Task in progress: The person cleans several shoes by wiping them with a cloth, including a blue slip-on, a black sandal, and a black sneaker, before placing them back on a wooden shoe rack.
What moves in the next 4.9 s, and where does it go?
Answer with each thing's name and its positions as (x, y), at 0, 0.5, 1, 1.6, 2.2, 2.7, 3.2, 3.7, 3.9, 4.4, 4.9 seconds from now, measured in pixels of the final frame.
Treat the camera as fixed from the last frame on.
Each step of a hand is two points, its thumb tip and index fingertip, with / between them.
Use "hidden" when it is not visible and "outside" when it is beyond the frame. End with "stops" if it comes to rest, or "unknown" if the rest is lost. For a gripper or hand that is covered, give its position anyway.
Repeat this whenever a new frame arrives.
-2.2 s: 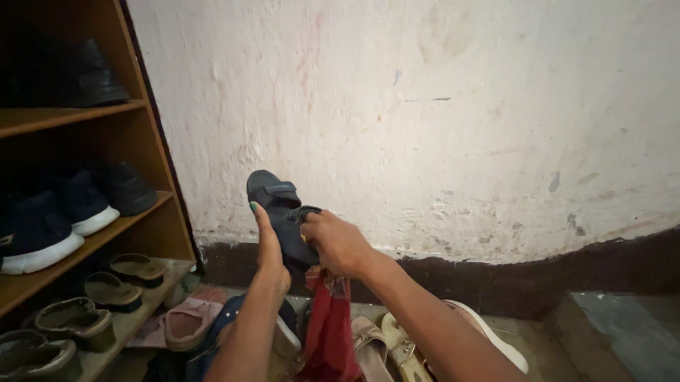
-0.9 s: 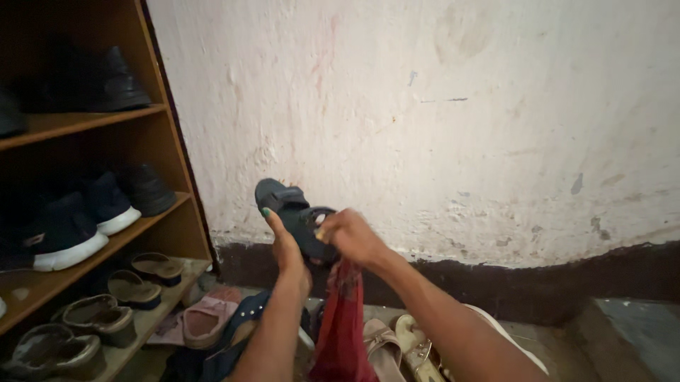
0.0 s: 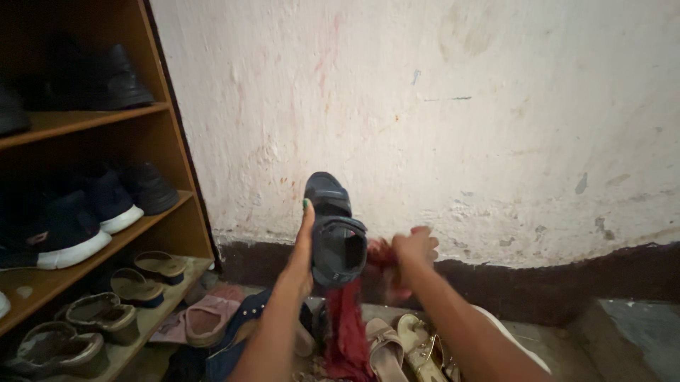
black strap sandal: (334, 229) (347, 208) (323, 223) (321, 215) (311, 207) (330, 226) (319, 217) (323, 242) (331, 237) (326, 231) (335, 247)
red patterned cloth: (350, 313) (340, 316) (374, 270) (362, 261) (364, 243) (368, 252) (362, 239) (387, 219) (377, 216) (375, 232) (392, 216)
left hand: (305, 203)/(345, 220) (317, 182)/(361, 204) (290, 198)/(339, 223) (289, 189)/(333, 211) (275, 184)/(321, 198) (300, 196)/(343, 214) (285, 198)/(329, 207) (291, 217)/(336, 235) (297, 218)/(340, 229) (294, 210)/(337, 222) (310, 221)/(341, 230)
right hand: (402, 239)/(417, 228) (355, 284)/(343, 276) (390, 224)/(382, 213) (365, 228)/(353, 227) (391, 283)/(388, 287) (380, 218)/(370, 217) (350, 224)/(347, 200) (395, 204)/(396, 193) (396, 197)/(382, 194) (383, 210)/(365, 215) (407, 201)/(411, 185)

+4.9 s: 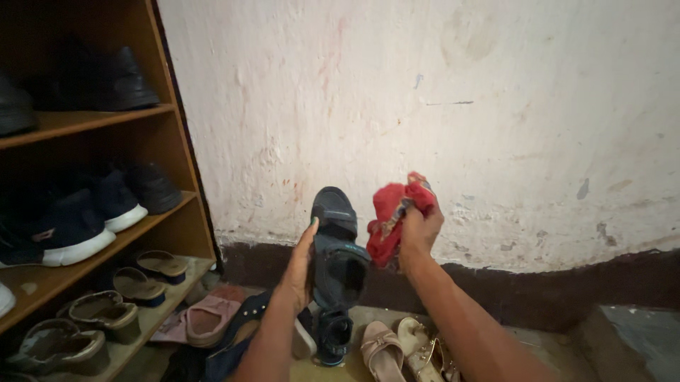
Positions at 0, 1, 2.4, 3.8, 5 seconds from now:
black strap sandal: (337, 248) (347, 262) (351, 202) (300, 194) (295, 197)
red patterned cloth: (393, 219) (371, 225) (382, 241) (343, 266) (348, 274)
left hand: (312, 222)/(342, 231) (331, 221)/(331, 221) (270, 213)/(313, 209) (285, 196)/(305, 190) (278, 199)/(304, 199)
right hand: (408, 203)/(413, 187) (357, 212)/(361, 204) (393, 216)/(395, 216) (333, 227)/(339, 217) (328, 240)/(326, 230)

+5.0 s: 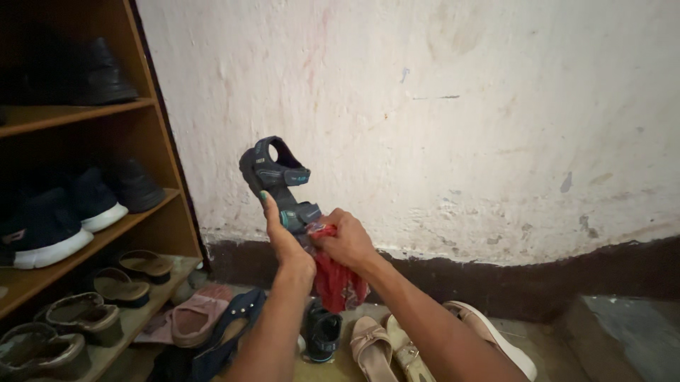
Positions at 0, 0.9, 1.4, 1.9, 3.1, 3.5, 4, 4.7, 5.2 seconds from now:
black strap sandal: (282, 194) (279, 191) (289, 195) (289, 200) (290, 214) (285, 211) (294, 211) (290, 219) (292, 211)
red patterned cloth: (337, 272) (337, 266) (347, 270) (338, 277) (329, 285) (334, 288) (356, 283) (344, 289) (331, 292)
left hand: (263, 196)/(291, 196) (260, 194)/(290, 196) (271, 199)/(292, 193) (267, 198)/(297, 207) (267, 213)/(293, 216) (262, 211)/(285, 212) (272, 211)/(293, 210) (271, 216)/(292, 221) (272, 213)/(293, 219)
right hand: (315, 238)/(314, 227) (317, 231)/(321, 220) (327, 231)/(328, 222) (302, 244)/(319, 238) (312, 251)/(314, 239) (313, 256)/(308, 245) (329, 251)/(327, 249) (315, 264)/(306, 259) (312, 258)/(306, 252)

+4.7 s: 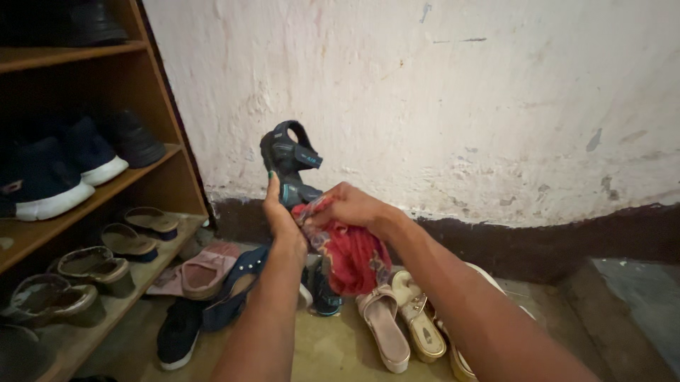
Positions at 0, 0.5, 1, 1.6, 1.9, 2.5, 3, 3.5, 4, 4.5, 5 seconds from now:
red patterned cloth: (348, 249) (335, 252) (352, 252) (315, 214) (334, 231) (318, 231) (346, 228) (324, 221) (349, 218) (323, 233) (336, 216)
left hand: (270, 172)/(294, 178) (272, 169)/(295, 176) (260, 168)/(284, 172) (269, 181)/(299, 171) (272, 182)/(296, 179) (260, 185)/(290, 178) (256, 182)/(278, 176) (260, 182)/(287, 179) (265, 178)/(292, 175) (275, 183)/(283, 181) (274, 181)/(302, 176)
right hand: (318, 223)/(308, 218) (314, 217)/(309, 210) (317, 234)/(309, 226) (309, 204)/(289, 190) (318, 203)/(308, 186) (302, 207)/(285, 194) (346, 189)/(338, 174) (313, 205)/(306, 182) (353, 186)/(349, 169) (308, 207)/(292, 192) (315, 174)/(324, 164)

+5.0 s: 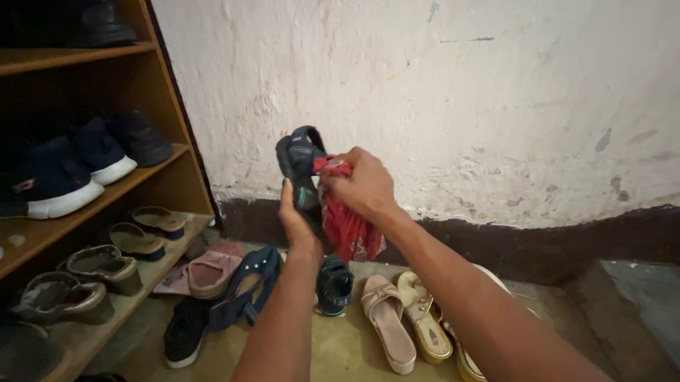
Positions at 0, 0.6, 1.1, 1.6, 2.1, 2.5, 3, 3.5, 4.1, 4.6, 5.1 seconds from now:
black strap sandal: (302, 175) (303, 176) (309, 158) (306, 165) (304, 157) (303, 156) (302, 151) (297, 150) (297, 156) (304, 150) (298, 160)
red patterned cloth: (346, 218) (346, 243) (338, 222) (365, 240) (338, 231) (369, 239) (354, 244) (374, 214) (350, 245) (350, 240) (352, 247)
left hand: (285, 183)/(312, 177) (279, 181)/(308, 181) (285, 172)/(315, 163) (282, 169)/(310, 173) (277, 164)/(304, 161) (276, 157)/(304, 157) (273, 155)/(305, 158) (266, 155)/(306, 148) (268, 159)/(294, 155) (282, 154)/(310, 161) (275, 162)/(304, 169)
right hand: (326, 175)/(335, 166) (319, 223)/(312, 213) (326, 197)/(309, 171) (334, 215)/(325, 210) (319, 198)/(307, 180) (342, 212)/(338, 208) (328, 208)/(321, 201) (372, 177)/(365, 168) (333, 214)/(331, 212) (332, 202)/(324, 189) (326, 220)/(311, 209)

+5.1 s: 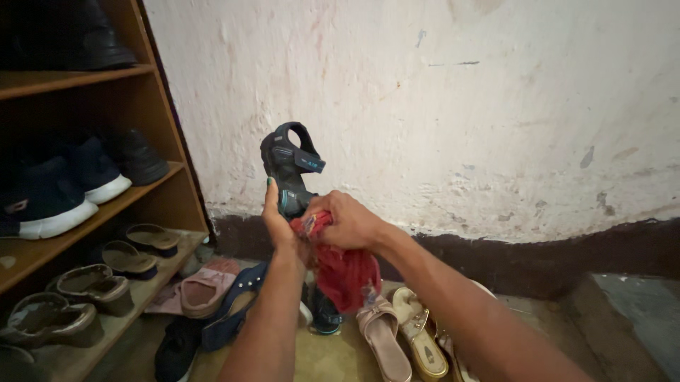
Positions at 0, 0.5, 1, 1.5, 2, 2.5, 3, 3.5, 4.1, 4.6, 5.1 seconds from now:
black strap sandal: (290, 178) (289, 176) (285, 182) (290, 185) (299, 187) (294, 182) (313, 194) (321, 185) (289, 188) (279, 190) (302, 200)
red patterned cloth: (343, 264) (345, 259) (338, 269) (351, 230) (338, 249) (336, 239) (363, 244) (349, 231) (362, 239) (349, 235) (380, 236)
left hand: (267, 180)/(295, 187) (262, 182)/(294, 179) (261, 190)/(288, 190) (266, 190)/(290, 185) (277, 195)/(301, 192) (268, 188)/(292, 184) (287, 187)/(310, 188) (257, 193)/(294, 191) (288, 186)/(296, 171) (281, 181)/(295, 185) (300, 183)/(304, 193)
right hand: (318, 238)/(303, 226) (321, 213)/(330, 207) (307, 239)/(302, 233) (353, 189)/(349, 191) (321, 207)/(323, 203) (325, 198)/(321, 198) (339, 207)/(335, 176) (356, 187)/(347, 180) (347, 193)/(338, 200) (323, 192)/(317, 184) (367, 191)/(361, 185)

